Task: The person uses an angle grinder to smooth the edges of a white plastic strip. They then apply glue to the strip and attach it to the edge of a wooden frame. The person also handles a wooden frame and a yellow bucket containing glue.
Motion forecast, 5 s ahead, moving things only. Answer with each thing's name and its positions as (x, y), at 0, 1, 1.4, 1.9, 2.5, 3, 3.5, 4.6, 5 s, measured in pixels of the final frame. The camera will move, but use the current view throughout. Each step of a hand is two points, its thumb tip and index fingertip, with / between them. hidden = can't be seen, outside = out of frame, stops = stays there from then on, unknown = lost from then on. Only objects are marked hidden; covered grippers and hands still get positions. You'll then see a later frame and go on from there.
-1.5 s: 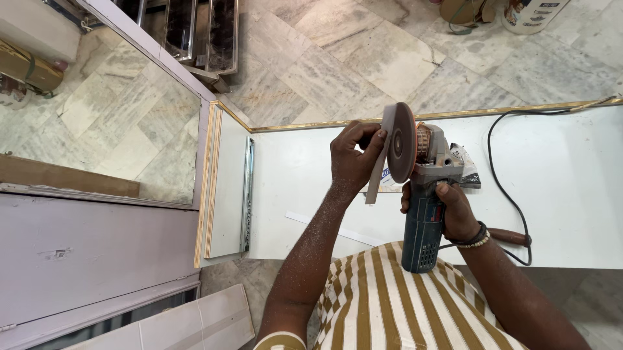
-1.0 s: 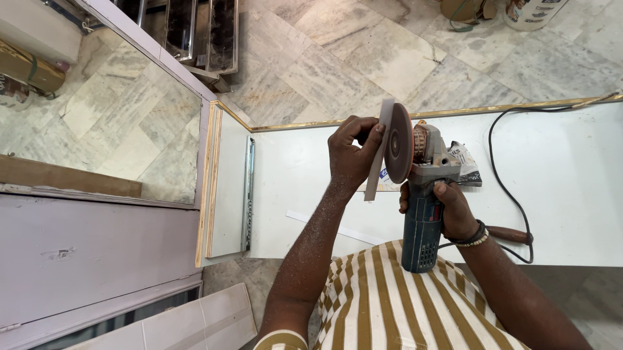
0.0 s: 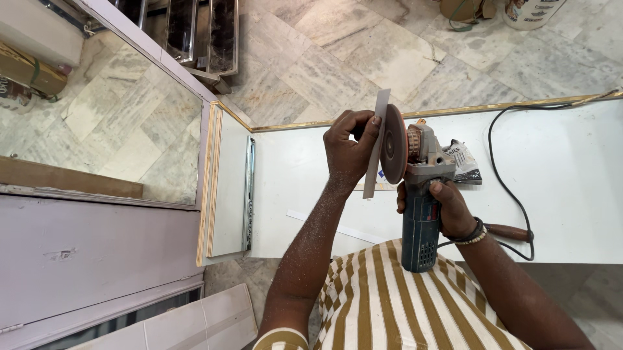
angle grinder: (422, 184) (420, 182) (420, 184) (414, 184) (414, 185) (413, 186) (413, 186) (409, 186) (421, 185)
plastic edging strip with marbled face: (376, 144) (355, 170) (369, 161) (367, 152) (365, 145) (364, 142) (363, 137) (359, 128) (350, 174)
left hand: (378, 117)/(377, 118) (352, 163)/(350, 161) (368, 153)/(367, 152) (365, 145)/(364, 142) (363, 137)/(362, 136) (363, 133)/(361, 132) (361, 129)/(360, 127) (357, 119)/(356, 119) (345, 164)/(344, 164)
right hand: (434, 185)/(405, 178) (438, 182)/(406, 174) (433, 185)/(403, 179) (427, 188)/(399, 183) (425, 187)/(397, 182) (425, 188)/(396, 183) (423, 187)/(396, 184) (421, 188)/(394, 182) (436, 187)/(406, 179)

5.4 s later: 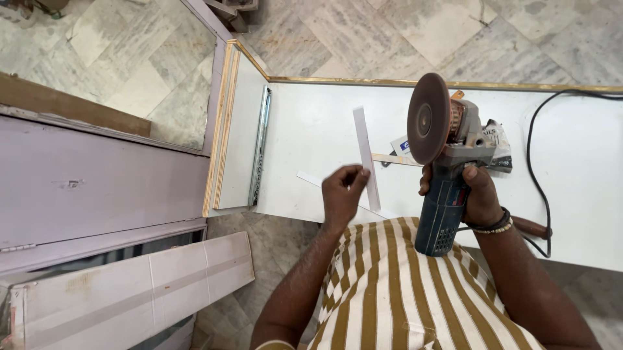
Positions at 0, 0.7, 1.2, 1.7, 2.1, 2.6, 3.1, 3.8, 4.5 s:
plastic edging strip with marbled face: (367, 158) (416, 92) (413, 91) (413, 87) (412, 82) (412, 74) (413, 67) (366, 185) (424, 68)
left hand: (367, 172)/(365, 170) (405, 113)/(404, 110) (404, 113)/(403, 110) (403, 108)/(402, 105) (403, 106)/(402, 103) (403, 98)/(401, 94) (404, 92)/(401, 90) (366, 212)/(365, 211) (407, 115)/(404, 112)
right hand: (468, 168)/(433, 155) (470, 176)/(434, 162) (466, 173)/(429, 162) (465, 173)/(428, 162) (462, 171)/(427, 162) (461, 169)/(426, 160) (459, 169)/(425, 160) (474, 163)/(433, 150) (480, 175)/(442, 156)

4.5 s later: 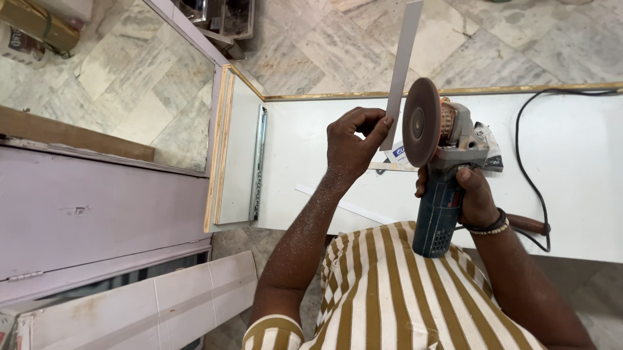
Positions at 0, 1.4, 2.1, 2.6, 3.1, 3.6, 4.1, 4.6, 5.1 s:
angle grinder: (444, 167) (435, 168) (434, 169) (435, 166) (445, 164) (437, 169) (428, 170) stops
plastic edging strip with marbled face: (400, 76) (399, 70) (397, 64) (358, 81) (351, 175) (367, 43) (382, 46) (386, 50) (391, 53)
left hand: (389, 120)/(387, 118) (388, 110)/(388, 107) (386, 101)/(386, 99) (360, 129)/(358, 128) (358, 211)/(356, 211) (376, 99)/(373, 97) (379, 98)/(376, 94) (381, 99)/(378, 96) (383, 104)/(381, 100)
right hand: (462, 171)/(427, 157) (451, 171)/(418, 165) (446, 171)/(415, 165) (450, 168)/(419, 160) (462, 163)/(428, 154) (451, 172)/(420, 163) (441, 172)/(412, 166) stops

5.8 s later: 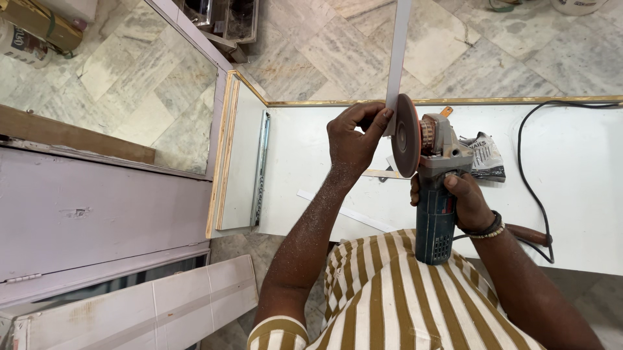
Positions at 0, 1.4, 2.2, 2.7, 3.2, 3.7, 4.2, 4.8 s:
angle grinder: (435, 176) (429, 178) (428, 179) (426, 178) (425, 179) (430, 177) (425, 180) (423, 183)
plastic edging strip with marbled face: (396, 63) (388, 75) (385, 67) (380, 61) (365, 59) (380, 94) (375, 93) (371, 75)
left hand: (389, 112)/(387, 107) (382, 126)/(381, 122) (381, 113)/(378, 111) (377, 105)/(375, 103) (369, 102)/(366, 101) (376, 144)/(374, 142) (375, 143)/(374, 141) (371, 126)/(368, 124)
right hand: (449, 178)/(418, 170) (442, 180)/(414, 171) (440, 181)/(414, 173) (438, 180)/(411, 172) (437, 180)/(411, 171) (443, 178)/(416, 170) (435, 180)/(411, 174) (434, 183)/(408, 175)

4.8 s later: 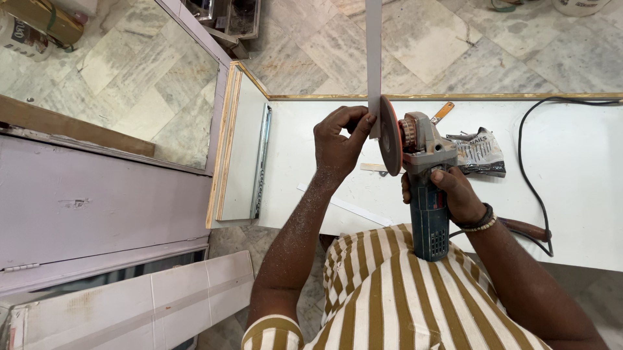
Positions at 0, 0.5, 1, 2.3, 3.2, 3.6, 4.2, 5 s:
angle grinder: (423, 174) (420, 173) (421, 171) (430, 167) (488, 167) (485, 177) (454, 178) (437, 189)
plastic edging strip with marbled face: (374, 64) (369, 55) (360, 51) (331, 129) (416, 184) (425, 198) (449, 212) (313, 191)
left hand: (373, 116)/(370, 114) (370, 103)/(367, 100) (363, 96)/(361, 93) (343, 155)/(355, 162) (408, 207)/(408, 217) (429, 209)/(440, 229) (426, 234)/(416, 235) (302, 204)/(324, 216)
right hand: (435, 174)/(409, 167) (431, 172)/(406, 168) (432, 169)/(407, 166) (442, 170)/(415, 162) (502, 166)/(479, 160) (493, 181)/(477, 173) (449, 178)/(438, 181) (429, 192)/(432, 191)

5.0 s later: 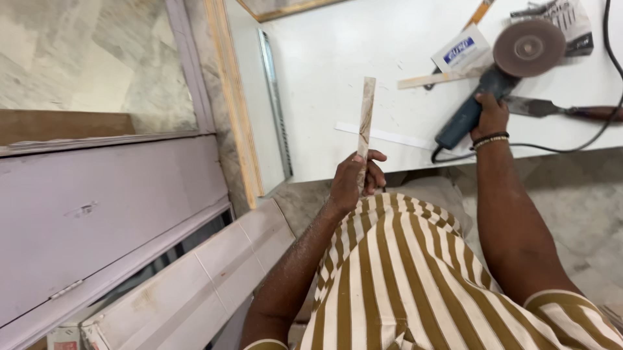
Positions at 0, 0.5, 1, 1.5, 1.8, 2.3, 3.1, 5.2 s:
plastic edging strip with marbled face: (365, 134) (341, 138) (374, 143) (403, 181) (378, 203) (343, 196) (308, 187) hidden
left hand: (358, 154)/(382, 160) (332, 167)/(356, 153) (353, 169)/(353, 163) (392, 203)/(384, 194) (344, 217)/(333, 211) (299, 205)/(300, 201) (310, 177)/(317, 175) unknown
right hand: (481, 94)/(483, 91) (482, 96)/(488, 99) (475, 110)/(496, 105) (438, 147)/(436, 134) (427, 181)/(419, 170) (386, 192)/(385, 181) (302, 205)/(301, 205) (313, 181)/(315, 183)

